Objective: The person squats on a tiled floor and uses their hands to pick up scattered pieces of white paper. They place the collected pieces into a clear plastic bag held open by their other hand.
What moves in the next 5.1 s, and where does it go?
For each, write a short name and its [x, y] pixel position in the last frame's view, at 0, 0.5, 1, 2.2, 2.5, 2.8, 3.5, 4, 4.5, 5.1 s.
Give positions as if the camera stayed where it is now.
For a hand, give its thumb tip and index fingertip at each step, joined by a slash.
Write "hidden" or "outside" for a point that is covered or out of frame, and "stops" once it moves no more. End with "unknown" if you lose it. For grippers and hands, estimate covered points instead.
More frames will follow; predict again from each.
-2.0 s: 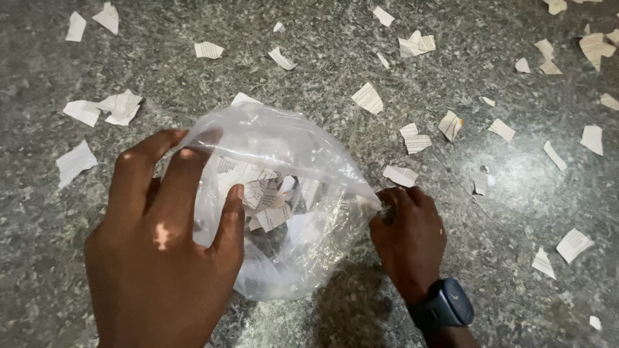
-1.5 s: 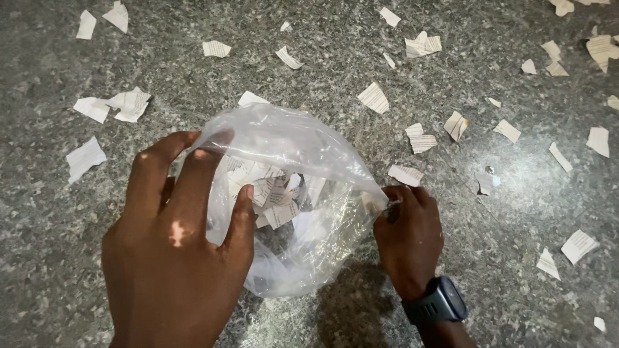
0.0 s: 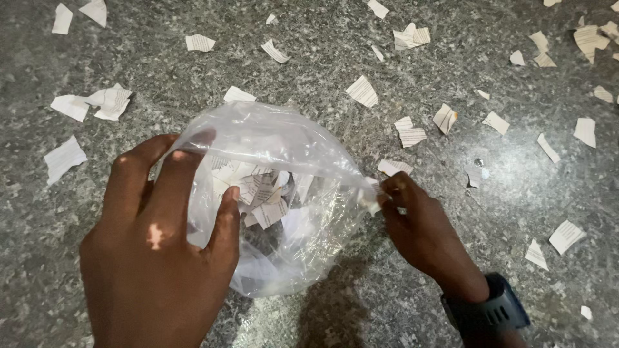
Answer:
clear plastic bag: [275, 198] [268, 198] [275, 193] [272, 205] [256, 213] [250, 215] [258, 216] [255, 214] [231, 219] [208, 220]
printed paper scrap with orange spot: [368, 197] [368, 197] hidden [277, 217] [270, 225] [272, 225] [277, 226] [275, 224] [261, 227] [242, 232]
printed paper scrap: hidden [411, 196] [411, 196] [411, 196] [411, 196] [411, 196] [423, 190] [385, 203] [262, 229] hidden
left hand: [227, 201]/[196, 148] [221, 201]/[189, 152] [236, 199]/[203, 143] [225, 210]/[187, 163] [216, 205]/[184, 152] [212, 212]/[178, 151] [219, 217]/[185, 155] [215, 211]/[180, 158] [203, 214]/[162, 156] [173, 212]/[119, 155]
right hand: [384, 206]/[378, 200] [395, 200]/[398, 175] [377, 194]/[368, 172] [313, 235]/[315, 217] [415, 210]/[423, 194] [420, 205]/[431, 191] [426, 202]/[431, 201] [391, 222]/[391, 225] [263, 244]/[269, 231] [405, 178]/[418, 157]

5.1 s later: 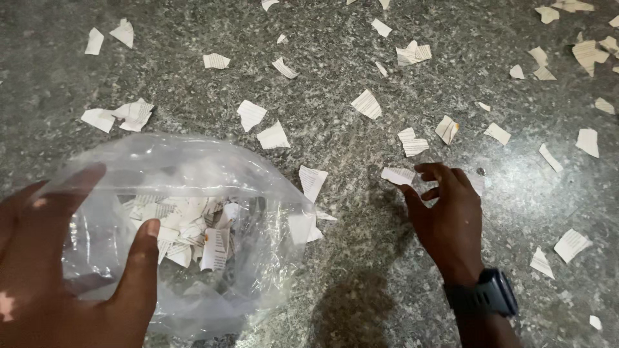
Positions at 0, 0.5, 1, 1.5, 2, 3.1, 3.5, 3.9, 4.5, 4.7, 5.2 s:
clear plastic bag: [184, 235] [196, 234] [183, 244] [193, 243] [185, 240] [191, 242] [188, 244] [189, 246] [162, 244] [169, 242] [169, 253]
printed paper scrap with orange spot: [215, 248] [222, 246] [213, 258] [215, 256] [218, 254] [216, 256] [213, 258] [222, 258] [207, 257] [208, 257] [210, 263]
oblong white paper scrap: [398, 176] [398, 170] [355, 199] [214, 252] hidden hidden hidden hidden hidden hidden hidden
small paper sliver: [326, 216] [326, 216] [326, 216] [326, 216] [326, 216] [329, 214] [314, 226] hidden hidden hidden hidden
left hand: [147, 227]/[90, 169] [156, 230]/[105, 175] [152, 235]/[102, 178] [153, 242]/[105, 186] [145, 238]/[97, 184] [156, 241]/[108, 185] [151, 245]/[101, 191] [152, 248]/[108, 196] [140, 241]/[76, 191] [139, 245]/[79, 193] [144, 249]/[86, 198]
right hand: [403, 191]/[417, 169] [401, 182]/[403, 171] [360, 212]/[359, 206] [232, 270]/[234, 254] [332, 224]/[337, 206] [338, 220]/[335, 216] [312, 223]/[315, 223] [276, 235]/[268, 229] [314, 242]/[329, 220] [317, 237]/[325, 230] [313, 252]/[316, 247]

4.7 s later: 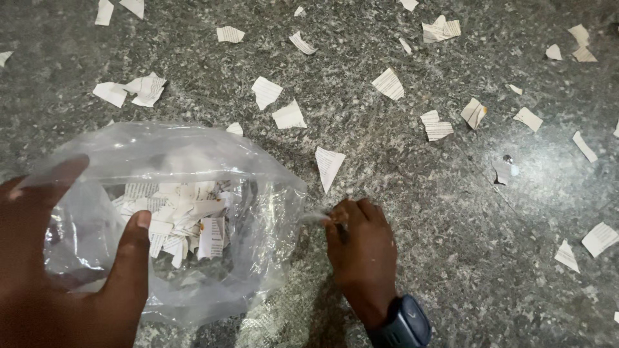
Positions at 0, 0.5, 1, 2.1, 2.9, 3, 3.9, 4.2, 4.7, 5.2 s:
clear plastic bag: [172, 220] [171, 231] [193, 228] [201, 226] [210, 231] [208, 228] [229, 219] [228, 221] [232, 227] [217, 224]
printed paper scrap with orange spot: [211, 238] [212, 244] [216, 246] [216, 242] [233, 238] [226, 238] [223, 232] [220, 233] [222, 240] hidden
square white paper scrap: [315, 217] [306, 221] [223, 215] hidden hidden hidden hidden hidden hidden hidden
large triangular paper scrap: [329, 166] [329, 166] [329, 166] [346, 164] hidden hidden hidden hidden hidden hidden
small greyish paper scrap: [502, 171] [502, 171] [502, 171] [502, 171] [502, 171] [502, 171] [474, 162] [472, 170] [195, 245] hidden
small triangular paper scrap: [566, 256] [566, 256] [566, 256] [566, 256] [566, 256] [566, 256] [566, 256] [566, 256] [566, 256] [556, 279]
left hand: [142, 221]/[80, 164] [146, 226]/[87, 170] [154, 229]/[97, 172] [161, 231]/[111, 173] [171, 235]/[117, 185] [170, 236]/[116, 183] [195, 226]/[157, 179] [192, 228]/[154, 196] [197, 231]/[161, 185] [188, 226]/[150, 177]
right hand: [328, 225]/[337, 218] [321, 241]/[325, 236] [235, 251]/[237, 228] [357, 166]/[364, 158] [303, 234]/[304, 213] [369, 217]/[371, 194] [487, 174]/[488, 163] [490, 183]/[490, 174] [284, 251]/[277, 242] [442, 262]/[455, 244]

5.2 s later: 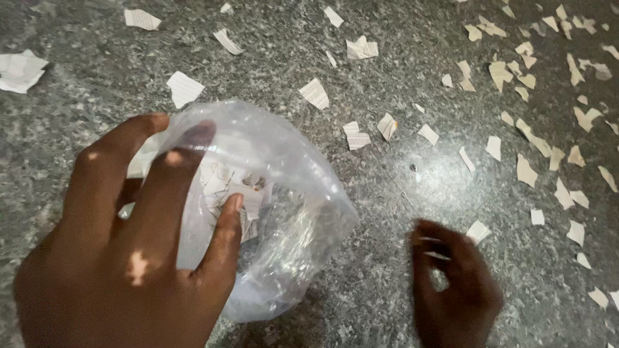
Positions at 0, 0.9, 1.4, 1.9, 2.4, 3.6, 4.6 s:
clear plastic bag: [256, 208] [339, 207] [364, 172] [377, 161] [408, 136] [378, 151] [208, 156]
small triangular paper scrap: [496, 254] [480, 277] [401, 206] hidden hidden hidden hidden
rectangular printed paper scrap: [478, 232] [478, 232] [478, 232] [478, 232] [488, 229] [366, 158] hidden
lined paper scrap: [358, 140] hidden hidden hidden hidden hidden [373, 121]
left hand: [221, 210]/[188, 154] [321, 202]/[255, 116] [345, 175]/[284, 79] [349, 158]/[298, 55] [383, 133]/[337, 43] [347, 148]/[305, 45] [154, 159]/[47, 30]
right hand: [419, 243]/[426, 229] [471, 283]/[480, 277] [367, 222]/[385, 195] [433, 218]/[452, 205] [464, 235]/[491, 203] [369, 177]/[388, 138] [369, 130]/[384, 108]

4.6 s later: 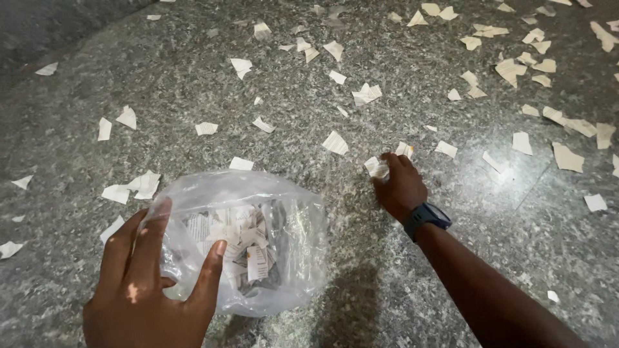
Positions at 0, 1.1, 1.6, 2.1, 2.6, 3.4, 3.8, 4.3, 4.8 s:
clear plastic bag: [242, 242] [240, 249] [287, 217] [313, 170] [312, 198] [295, 206] [284, 214] [158, 250] [140, 277]
lined paper scrap: [378, 170] [258, 276] hidden hidden hidden hidden hidden hidden hidden
small white paper scrap: hidden [364, 162] [364, 162] [364, 162] [378, 168] [356, 143] hidden hidden hidden
left hand: [214, 251]/[164, 205] [218, 268]/[158, 233] [268, 216]/[213, 181] [287, 171]/[250, 127] [274, 199]/[237, 157] [257, 215]/[215, 169] [242, 225]/[197, 175] [95, 266]/[23, 222] [66, 306]/[11, 265]
right hand: [374, 179]/[383, 158] [265, 285]/[256, 245] [459, 224]/[435, 187] [383, 189]/[385, 167] [382, 191]/[382, 172] [366, 175]/[369, 171] [323, 220]/[320, 194] [306, 224]/[310, 208] [291, 225]/[285, 195]

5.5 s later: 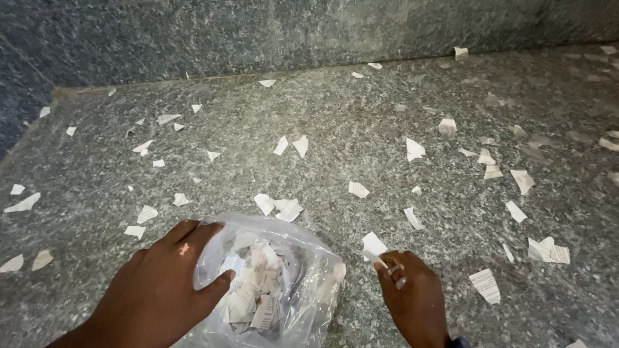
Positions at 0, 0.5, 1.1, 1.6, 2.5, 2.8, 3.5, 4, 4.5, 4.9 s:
clear plastic bag: [269, 282] [260, 284] [236, 287] [206, 286] [204, 285] [202, 291] [199, 292] [192, 292] [169, 291] [173, 289]
four-sided white paper scrap: [375, 257] [278, 287] hidden hidden hidden hidden hidden hidden hidden hidden
creased printed paper scrap: [337, 273] [337, 273] [337, 273] [337, 273] [312, 281] [308, 283] [305, 288] [302, 292] stops
left hand: [227, 282]/[210, 232] [224, 283]/[207, 234] [191, 287]/[172, 235] [163, 287]/[141, 234] [156, 296]/[139, 240] [156, 301]/[141, 241] [158, 298]/[132, 245] [148, 299]/[120, 246] [125, 297]/[100, 240] [126, 301]/[105, 245]
right hand: [378, 267]/[380, 257] [288, 293]/[287, 282] [316, 269]/[324, 248] [310, 304]/[315, 264] [322, 282]/[328, 261] [321, 272]/[323, 262] [237, 271]/[231, 265] [264, 244]/[257, 230] [290, 320]/[283, 296] [284, 328]/[283, 320]

